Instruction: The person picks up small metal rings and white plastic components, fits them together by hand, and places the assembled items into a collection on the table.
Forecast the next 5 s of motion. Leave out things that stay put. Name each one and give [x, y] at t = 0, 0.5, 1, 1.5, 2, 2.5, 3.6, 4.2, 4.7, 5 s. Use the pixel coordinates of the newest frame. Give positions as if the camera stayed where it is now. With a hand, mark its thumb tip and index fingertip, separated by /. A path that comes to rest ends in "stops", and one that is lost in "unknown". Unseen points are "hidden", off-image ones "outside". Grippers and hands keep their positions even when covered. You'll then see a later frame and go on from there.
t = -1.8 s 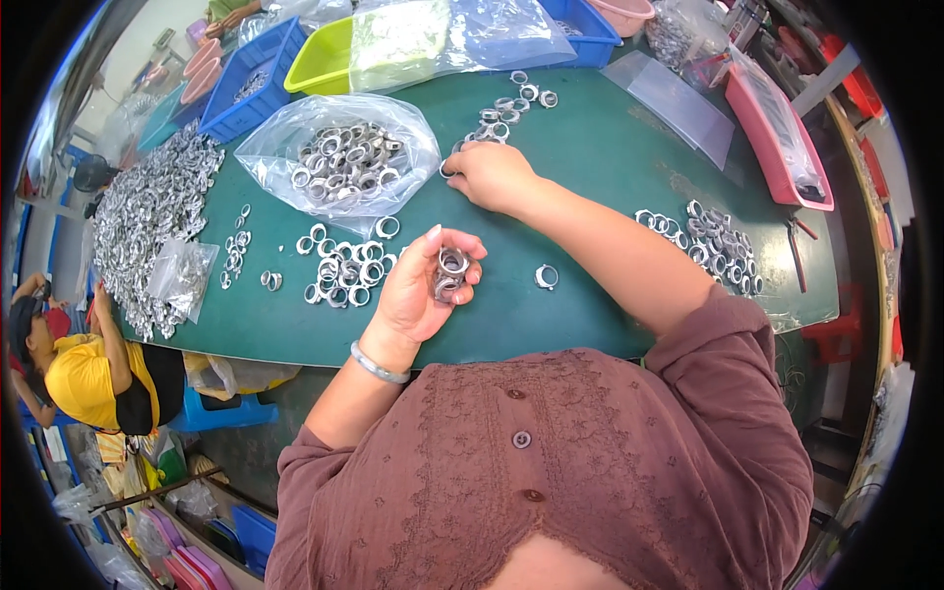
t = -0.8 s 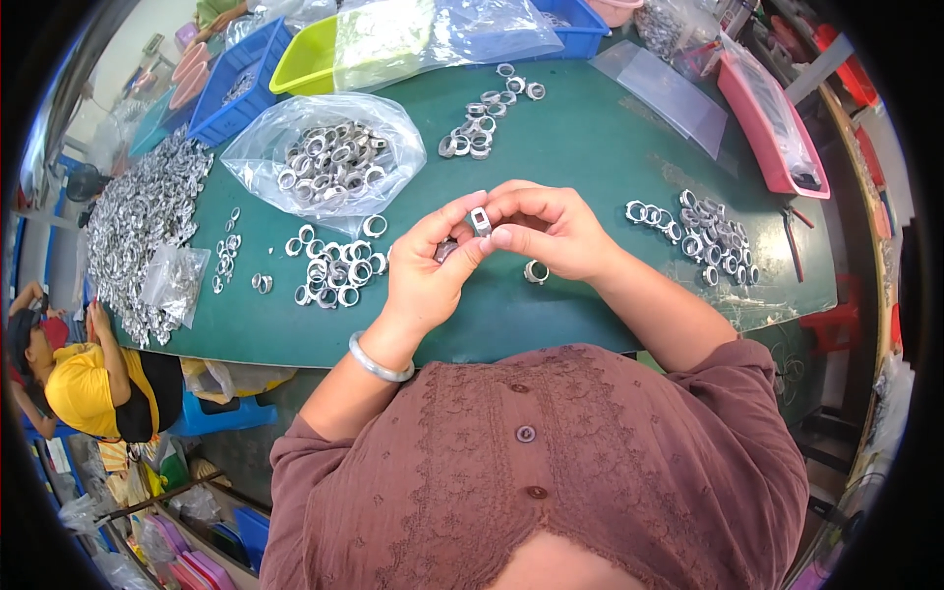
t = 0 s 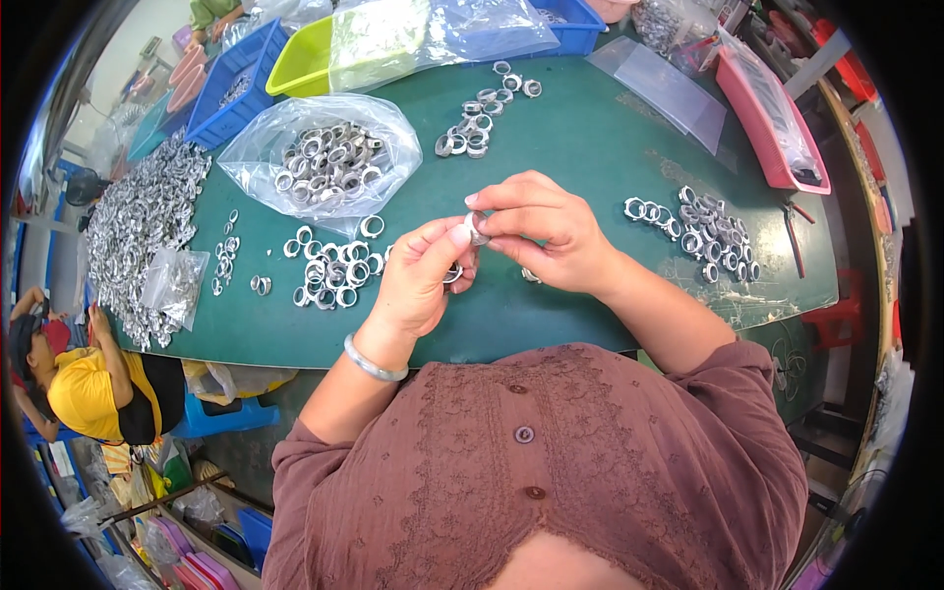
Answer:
bunch of silver metal rings: [451, 273] [437, 263] [431, 272] hidden hidden hidden hidden hidden hidden hidden
silver metal ring: [475, 227] [480, 246] [439, 238] hidden hidden hidden hidden hidden hidden hidden
silver metal ring: [444, 145] [444, 145] [444, 145] [437, 145] [466, 185] [474, 204] [474, 217] [478, 230] [474, 231] [466, 231]
left hand: [456, 223]/[476, 233] [474, 269]/[481, 223] [424, 237]/[454, 218] [305, 139]/[302, 131] [466, 206]/[469, 179] [474, 212]/[480, 205] [466, 228]/[465, 180] [472, 257]/[454, 174] unknown
right hand: [498, 243]/[489, 229] [506, 232]/[499, 207] [491, 183]/[480, 161] [455, 154]/[445, 145] [486, 205]/[481, 198] [491, 225]/[484, 216] [503, 220]/[490, 207] [509, 218]/[496, 200] [507, 218]/[493, 199] [505, 208]/[491, 194]

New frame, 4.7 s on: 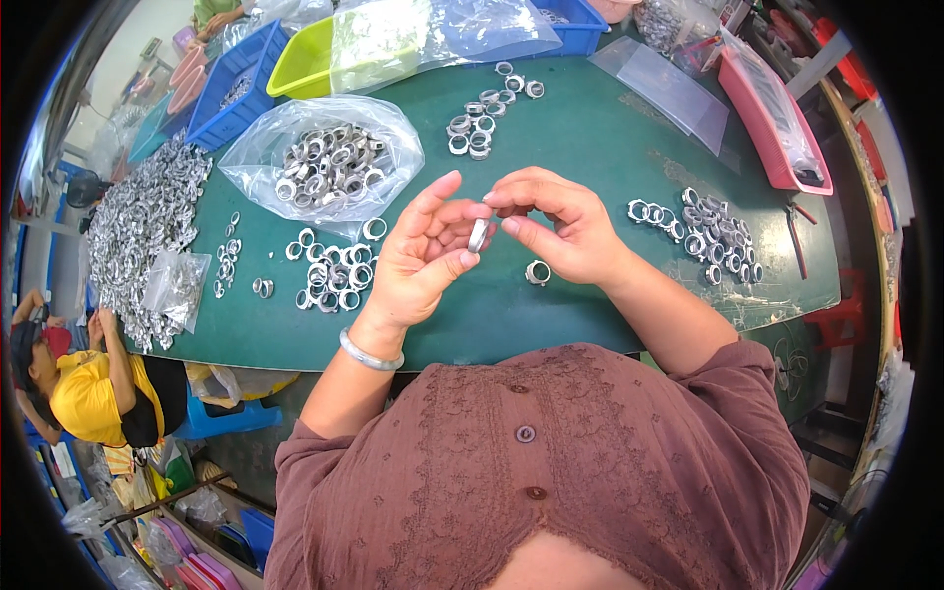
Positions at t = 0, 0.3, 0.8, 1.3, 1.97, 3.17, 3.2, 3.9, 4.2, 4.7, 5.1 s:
silver metal ring: [478, 235] [470, 234] [451, 226] [436, 218] [448, 218] [459, 229] [459, 230] [458, 237] hidden hidden hidden
silver metal ring: [481, 140] [481, 140] [481, 137] [483, 166] [478, 190] [468, 197] [468, 198] [461, 226] hidden hidden hidden
silver metal ring: [479, 150] [479, 150] [479, 150] [479, 150] [479, 150] [479, 150] [479, 150] [479, 150] [477, 153] [478, 198] [485, 204]
right hand: [511, 221]/[497, 202] [509, 211]/[495, 197] [498, 143]/[484, 132] [490, 174]/[487, 171] [502, 211]/[484, 200] [512, 191]/[499, 188] [512, 190]/[499, 188] [501, 165]/[490, 150] [484, 159]/[480, 154] [496, 195]/[486, 202] [509, 208]/[494, 203]

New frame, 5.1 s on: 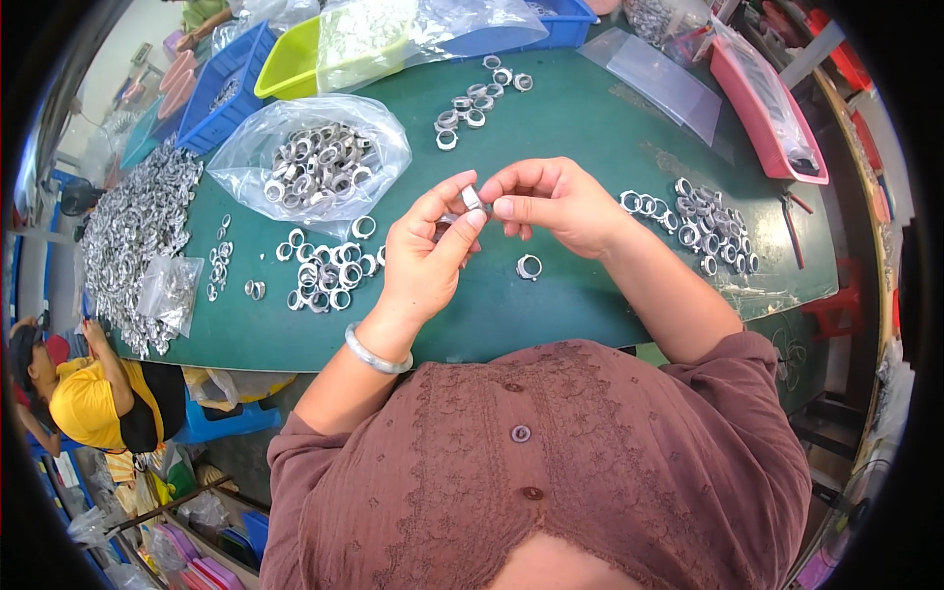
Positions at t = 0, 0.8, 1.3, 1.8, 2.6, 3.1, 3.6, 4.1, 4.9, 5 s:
left hand: [477, 215]/[474, 177] [467, 218]/[470, 181] [470, 216]/[483, 200] [460, 203]/[471, 184] [468, 206]/[479, 179] [465, 206]/[477, 174] [445, 200]/[467, 173] [437, 189]/[463, 183] [428, 198]/[444, 203] [427, 197]/[440, 196]
right hand: [497, 202]/[482, 198] [496, 219]/[482, 211] [496, 201]/[485, 195] [494, 213]/[486, 205] [492, 214]/[487, 214] [491, 218]/[493, 208] [493, 220]/[493, 195] [499, 209]/[497, 187] [462, 149]/[455, 142] [460, 159]/[454, 152]

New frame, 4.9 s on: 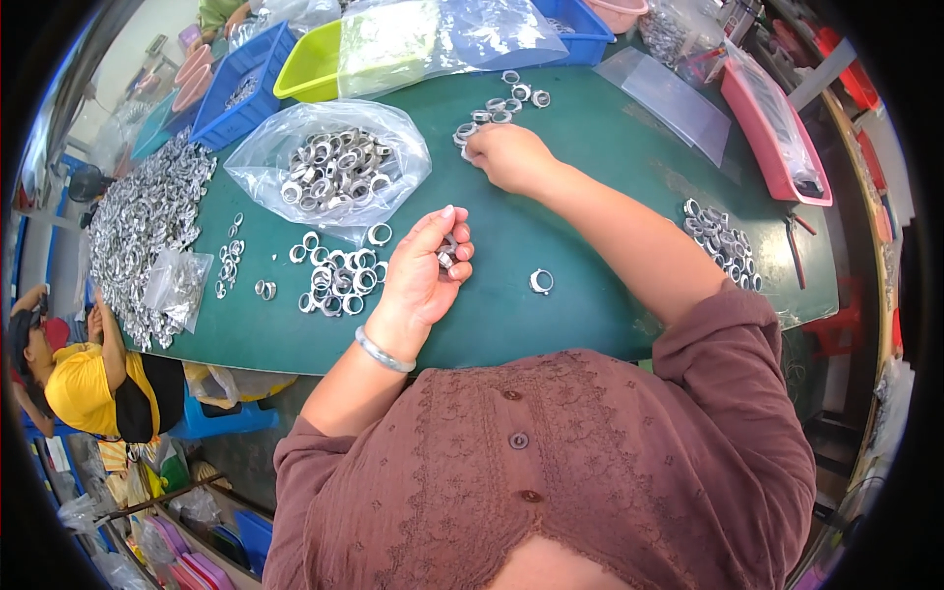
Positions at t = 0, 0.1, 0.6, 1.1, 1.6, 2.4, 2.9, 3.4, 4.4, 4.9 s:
silver metal ring: [469, 152] [464, 158] [481, 209] [523, 224] [585, 216] [659, 208] stops
silver metal ring: [496, 132] [496, 132] [496, 132] [496, 132] [496, 132] [498, 179] [506, 187] [505, 191] [509, 186] [512, 195]
left hand: [446, 209]/[460, 215] [444, 208]/[457, 208] [458, 206]/[488, 201] [492, 218]/[519, 228] [484, 171]/[507, 187] [502, 197]/[499, 162] [505, 199]/[501, 163] [491, 185]/[509, 187] [484, 193]/[510, 189] [491, 208]/[511, 180]
right hand: [478, 162]/[471, 155] [476, 172]/[470, 164] [502, 221]/[494, 198] [538, 235]/[533, 208] [633, 190]/[639, 171] [512, 186]/[501, 189] [517, 200]/[504, 195] [520, 202]/[506, 198] [530, 197]/[527, 169] [538, 198]/[531, 172]

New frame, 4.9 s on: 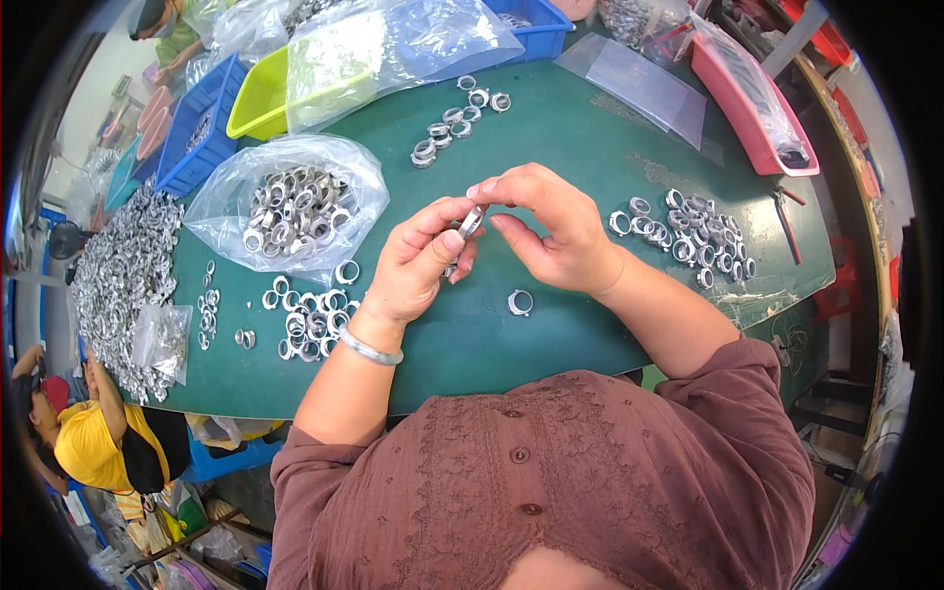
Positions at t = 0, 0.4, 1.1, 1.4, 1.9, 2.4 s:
silver metal ring: [472, 221] [463, 213] [413, 212] hidden hidden hidden
silver metal ring: [438, 131] [438, 131] [437, 140] [466, 160] [476, 174] [476, 195]
left hand: [454, 234]/[473, 199] [449, 219]/[469, 206] [400, 190]/[428, 183] [287, 166]/[303, 166] [358, 167]/[351, 154] [483, 211]/[479, 184]
right hand: [503, 217]/[491, 193] [498, 165]/[478, 148] [452, 152]/[450, 147] [479, 173]/[470, 170] [488, 195]/[472, 189] [487, 215]/[470, 200]

